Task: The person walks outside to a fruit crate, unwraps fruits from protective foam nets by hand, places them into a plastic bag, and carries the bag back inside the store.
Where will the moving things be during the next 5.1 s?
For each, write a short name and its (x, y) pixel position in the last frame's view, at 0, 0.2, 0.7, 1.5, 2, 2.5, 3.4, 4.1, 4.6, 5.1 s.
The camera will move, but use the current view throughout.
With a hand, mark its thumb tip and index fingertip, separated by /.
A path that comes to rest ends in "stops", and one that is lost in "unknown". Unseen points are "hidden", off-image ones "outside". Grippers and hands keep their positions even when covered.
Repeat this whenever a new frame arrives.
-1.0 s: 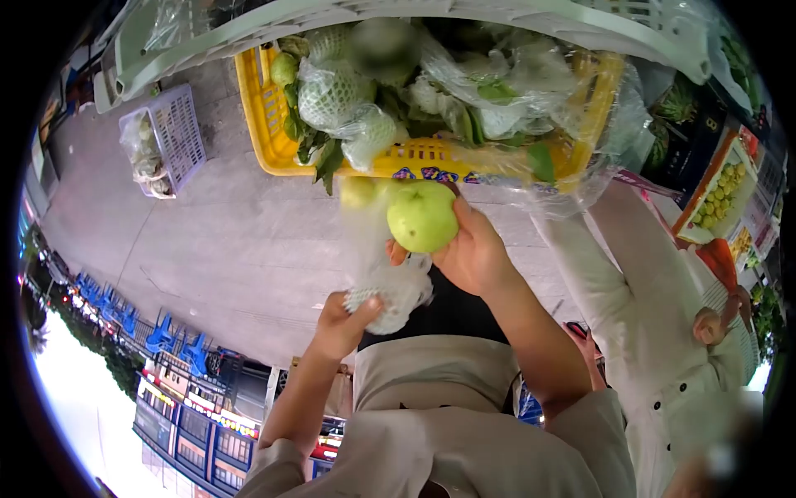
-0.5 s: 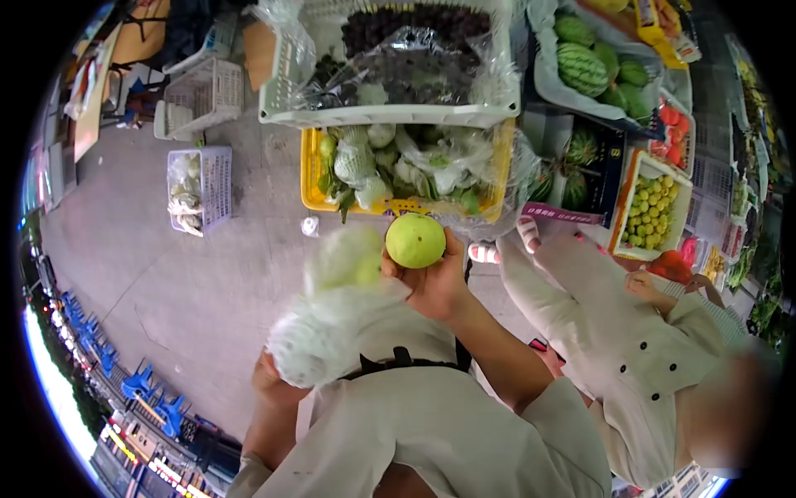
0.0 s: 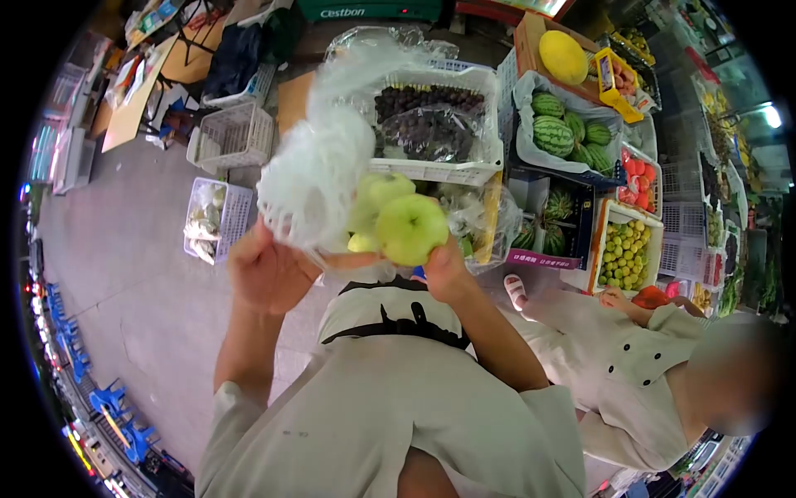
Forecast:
green guava: (412, 229) (394, 235) (397, 197) hidden hidden hidden hidden hidden hidden hidden
white foam fruit net: (311, 187) (350, 172) (390, 110) hidden (506, 430) (424, 460) hidden (622, 393) stops
clear plastic bag of guavas: (372, 208) (338, 246) (409, 187) (501, 43) (435, 426) (407, 481) (552, 401) (504, 431) (489, 417) (512, 427)
left hand: (262, 222)/(315, 168) (279, 165)/(338, 146) (330, 80)/(397, 76) unknown
right hand: (438, 250)/(396, 205) (422, 237)/(381, 211) (374, 217)/(400, 212) (483, 323)/(491, 312) (395, 446)/(467, 456) (407, 458)/(420, 463) (526, 418)/(531, 414) (500, 449)/(491, 443) (488, 437)/(485, 433) (503, 439)/(501, 434)

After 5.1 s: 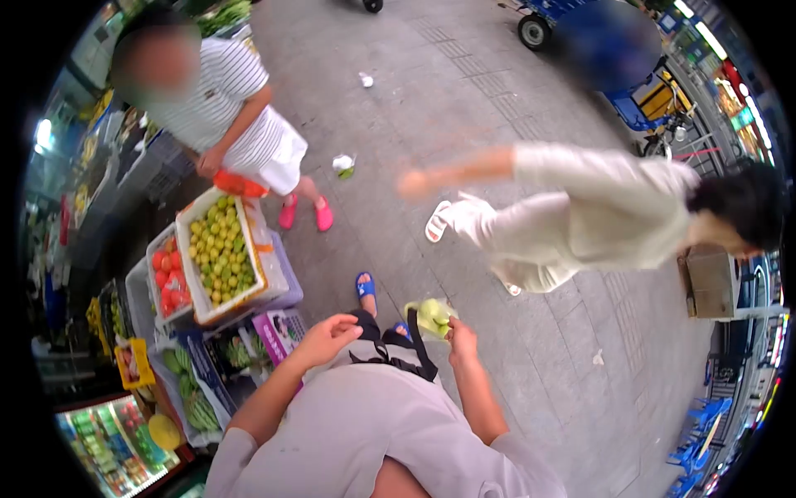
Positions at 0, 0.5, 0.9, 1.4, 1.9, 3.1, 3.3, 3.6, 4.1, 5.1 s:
clear plastic bag of guavas: (430, 317) (444, 235) (425, 133) (388, 41) (329, 14) (148, 112) (129, 146) (99, 182) (81, 225) (50, 252)
left hand: (357, 332)/(355, 323) (357, 163)/(357, 164) (351, 89)/(353, 92) (331, 27)/(331, 30) (275, 11)/(277, 15) (137, 96)/(147, 96) (116, 120)/(124, 122) (103, 175)/(110, 174) (129, 219)/(132, 219) (69, 291)/(73, 293)
right hand: (451, 317)/(447, 322) (464, 218)/(459, 224) (445, 129)/(440, 134) (395, 34)/(394, 39) (335, 4)/(337, 9) (137, 109)/(141, 108) (119, 136)/(125, 139) (89, 180)/(93, 184) (76, 224)/(80, 223) (49, 249)/(51, 249)

